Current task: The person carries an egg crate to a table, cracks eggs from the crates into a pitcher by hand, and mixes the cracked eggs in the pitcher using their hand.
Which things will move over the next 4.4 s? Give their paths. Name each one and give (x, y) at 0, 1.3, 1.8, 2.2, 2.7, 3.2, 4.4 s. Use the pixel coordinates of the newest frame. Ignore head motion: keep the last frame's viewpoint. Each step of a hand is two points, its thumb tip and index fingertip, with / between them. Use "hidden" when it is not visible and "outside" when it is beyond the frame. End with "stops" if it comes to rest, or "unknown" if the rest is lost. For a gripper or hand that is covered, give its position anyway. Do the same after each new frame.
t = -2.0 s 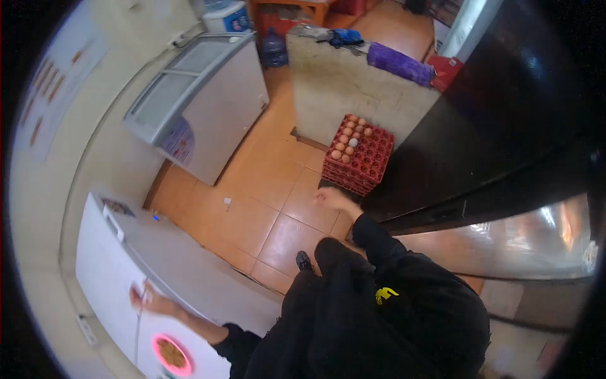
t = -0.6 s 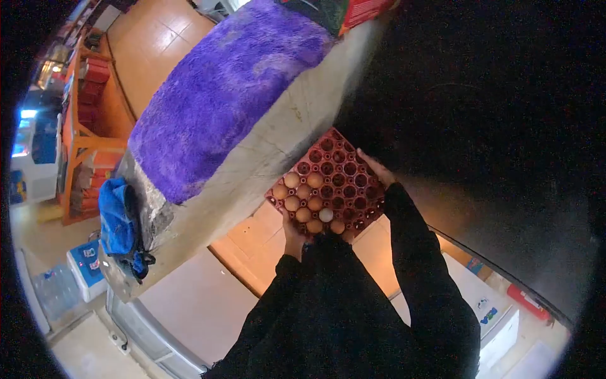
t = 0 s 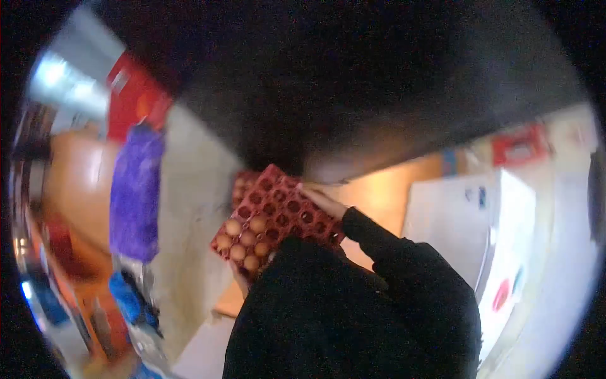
red plastic egg tray: (276, 224) (550, 251) (556, 234) (557, 239) stops
brown egg: (258, 225) (556, 240) (561, 232) (570, 233) (570, 234) hidden (577, 223)
brown egg: (248, 239) (559, 228) (563, 219) (567, 222) stops
brown egg: (233, 227) (564, 225) (567, 219) (570, 225) stops
brown egg: (238, 253) (560, 216) (565, 208) (569, 214) stops
brown egg: (252, 262) (558, 219) (564, 207) (569, 214) stops
brown egg: (223, 242) (562, 211) (565, 208) (569, 214) stops
brown egg: (261, 249) (553, 231) (559, 220) (570, 226) stops
white egg: hidden (551, 236) (559, 220) (571, 226) stops
left hand: (229, 259)/(244, 245) (554, 200)/(544, 208) (559, 198)/(551, 208) (563, 265)/(548, 272) (576, 219)/(570, 210) (589, 189)/(582, 195) (573, 104)/(571, 107)
right hand: (305, 187)/(292, 189) (547, 281)/(541, 271) (553, 272)/(543, 270) (571, 241)/(570, 242) (570, 235)/(569, 232) (588, 217)/(587, 218) (575, 227)/(576, 223)

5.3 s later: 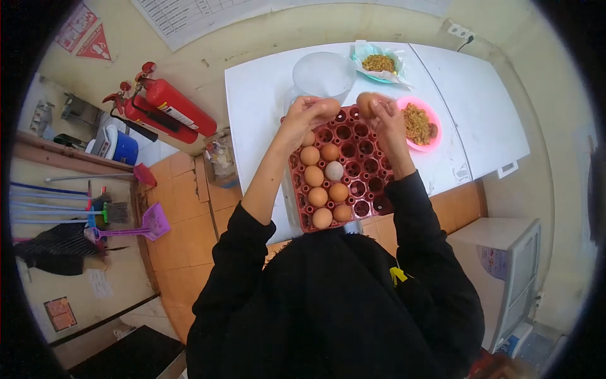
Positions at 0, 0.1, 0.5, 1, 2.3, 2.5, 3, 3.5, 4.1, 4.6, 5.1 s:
brown egg: (367, 104) (376, 82) (339, 68) (338, 60) (348, 71) (347, 69) (343, 65) (264, 73) (312, 99) (300, 85) (316, 67)
brown egg: (327, 108) (328, 101) (316, 74) (314, 53) (326, 61) (327, 61) (320, 54) (183, 116) hidden hidden hidden
brown egg: (320, 117) (320, 117) (320, 117) (320, 117) (320, 117) (320, 117) (320, 117) (320, 117) (322, 115) (323, 114) (326, 60)
left hand: (323, 105)/(323, 100) (323, 97)/(324, 93) (315, 67)/(320, 66) (318, 52)/(310, 46) (326, 64)/(318, 54) (323, 68)/(319, 56) (321, 65)/(325, 45) (189, 117)/(179, 105) (315, 95)/(319, 87) (293, 78)/(300, 79) (306, 43)/(331, 56)
right hand: (375, 102)/(373, 94) (375, 87)/(387, 73) (345, 61)/(340, 61) (344, 56)/(337, 55) (333, 64)/(331, 60) (335, 66)/(333, 61) (328, 54)/(327, 52) (252, 55)/(254, 73) (308, 109)/(319, 90) (329, 120)/(326, 115) (323, 68)/(337, 56)

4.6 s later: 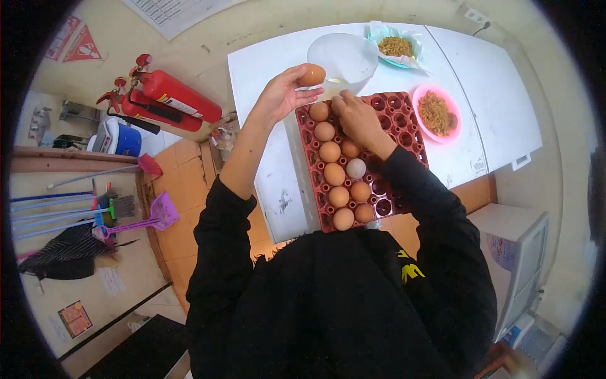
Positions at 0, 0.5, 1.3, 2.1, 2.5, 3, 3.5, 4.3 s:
brown egg: (312, 75) (328, 55) (330, 36) (328, 37) (328, 38) (332, 33) (192, 81) (265, 90)
brown egg: (338, 104) (338, 47) (345, 47) (343, 47) (343, 48) (339, 42) (217, 80) hidden
left hand: (303, 68)/(311, 68) (316, 28)/(345, 42) (349, 46)/(324, 25) (345, 46)/(322, 26) (342, 46)/(321, 26) (346, 47)/(330, 22) (216, 83)/(192, 69) (261, 87)/(264, 81)
right hand: (344, 112)/(341, 106) (337, 57)/(353, 43) (350, 43)/(346, 42) (343, 44)/(342, 42) (344, 44)/(340, 42) (356, 53)/(343, 31) (211, 90)/(218, 75) (320, 135)/(317, 118)

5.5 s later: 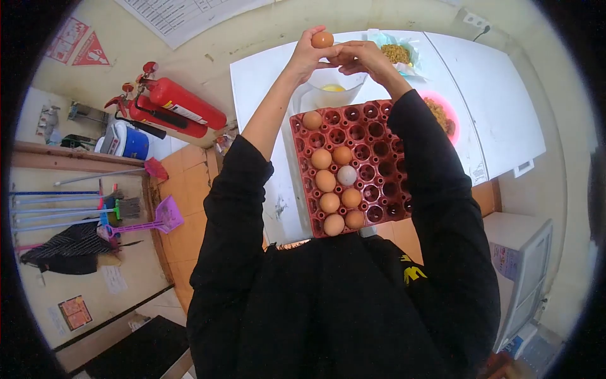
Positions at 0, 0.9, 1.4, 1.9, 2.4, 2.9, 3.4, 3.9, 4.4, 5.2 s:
brown egg: (322, 40) (316, 44) (318, 43) (273, 52) (176, 120) (282, 88) (315, 56) (322, 40) (318, 44) (312, 44)
brown egg: (338, 57) (334, 56) (334, 52) (292, 61) hidden hidden hidden hidden hidden hidden
brown egg: (321, 158) (321, 158) (321, 158) (321, 158) (321, 158) (322, 144) (335, 51) (339, 51) (335, 54) (325, 55)
left hand: (340, 50)/(324, 30) (334, 55)/(315, 34) (337, 54)/(318, 32) (286, 63)/(277, 39) (182, 117)/(174, 110) (270, 72)/(286, 74) (308, 36)/(328, 44) (340, 52)/(324, 27) (339, 54)/(319, 34) (320, 61)/(322, 38)
right hand: (341, 47)/(335, 49) (332, 49)/(329, 52) (334, 55)/(333, 45) (286, 65)/(289, 61) (293, 131)/(288, 117) (328, 143)/(315, 135) (341, 47)/(344, 39) (339, 47)/(340, 46) (334, 49)/(331, 50) (335, 60)/(328, 49)

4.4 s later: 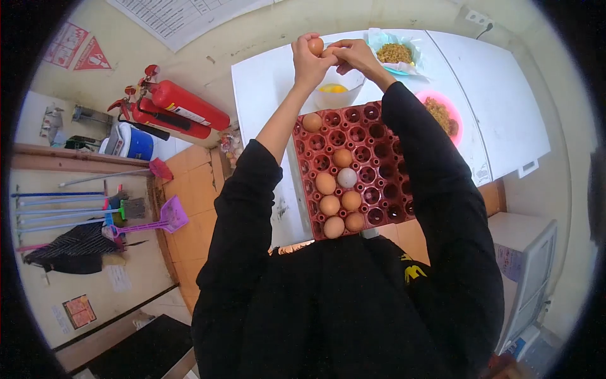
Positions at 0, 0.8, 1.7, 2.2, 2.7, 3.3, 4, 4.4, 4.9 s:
brown egg: (315, 45) (308, 46) (214, 101) (290, 62) (311, 38) (283, 50) (246, 70) (181, 132) (256, 87)
brown egg: (312, 122) (312, 122) (309, 122) (328, 23) (335, 48) (306, 57) (270, 72) hidden hidden
left hand: (336, 55)/(316, 35) (317, 62)/(318, 40) (220, 97)/(216, 89) (270, 42)/(296, 50) (335, 50)/(318, 29) (337, 57)/(316, 37) (270, 79)/(247, 58) (192, 128)/(181, 121) (248, 76)/(257, 74)
right hand: (331, 50)/(329, 51) (332, 61)/(326, 50) (317, 130)/(307, 114) (314, 31)/(333, 14) (341, 43)/(332, 43) (333, 56)/(326, 50) (269, 77)/(272, 72) (260, 127)/(258, 113) (334, 156)/(328, 141)

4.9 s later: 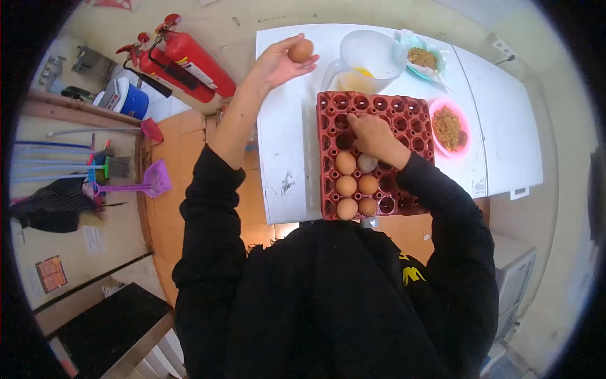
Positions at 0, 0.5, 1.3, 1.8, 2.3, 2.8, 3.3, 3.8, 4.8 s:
brown egg: (300, 50) (349, 44) (364, 31) (363, 29) (319, 27) (196, 96) (320, 57) (369, 43) (371, 32)
brown egg: (363, 142) (385, 88) (381, 46) (376, 40) (334, 39) hidden hidden hidden hidden
white egg: (367, 162) (367, 162) (367, 162) (367, 162) (367, 162) (367, 162) (390, 102) (390, 47) (379, 42)
left hand: (298, 37)/(303, 39) (345, 24)/(354, 34) (380, 45)/(366, 22) (380, 44)/(366, 19) (332, 43)/(326, 17) (212, 95)/(197, 87) (315, 39)/(323, 41) (378, 31)/(372, 32) (385, 46)/(374, 23)
right hand: (359, 137)/(356, 121) (384, 89)/(383, 82) (382, 41)/(379, 43) (378, 45)/(375, 38) (339, 54)/(335, 48) (351, 124)/(352, 115) (391, 115)/(392, 94) (401, 44)/(395, 40) (385, 43)/(379, 35)

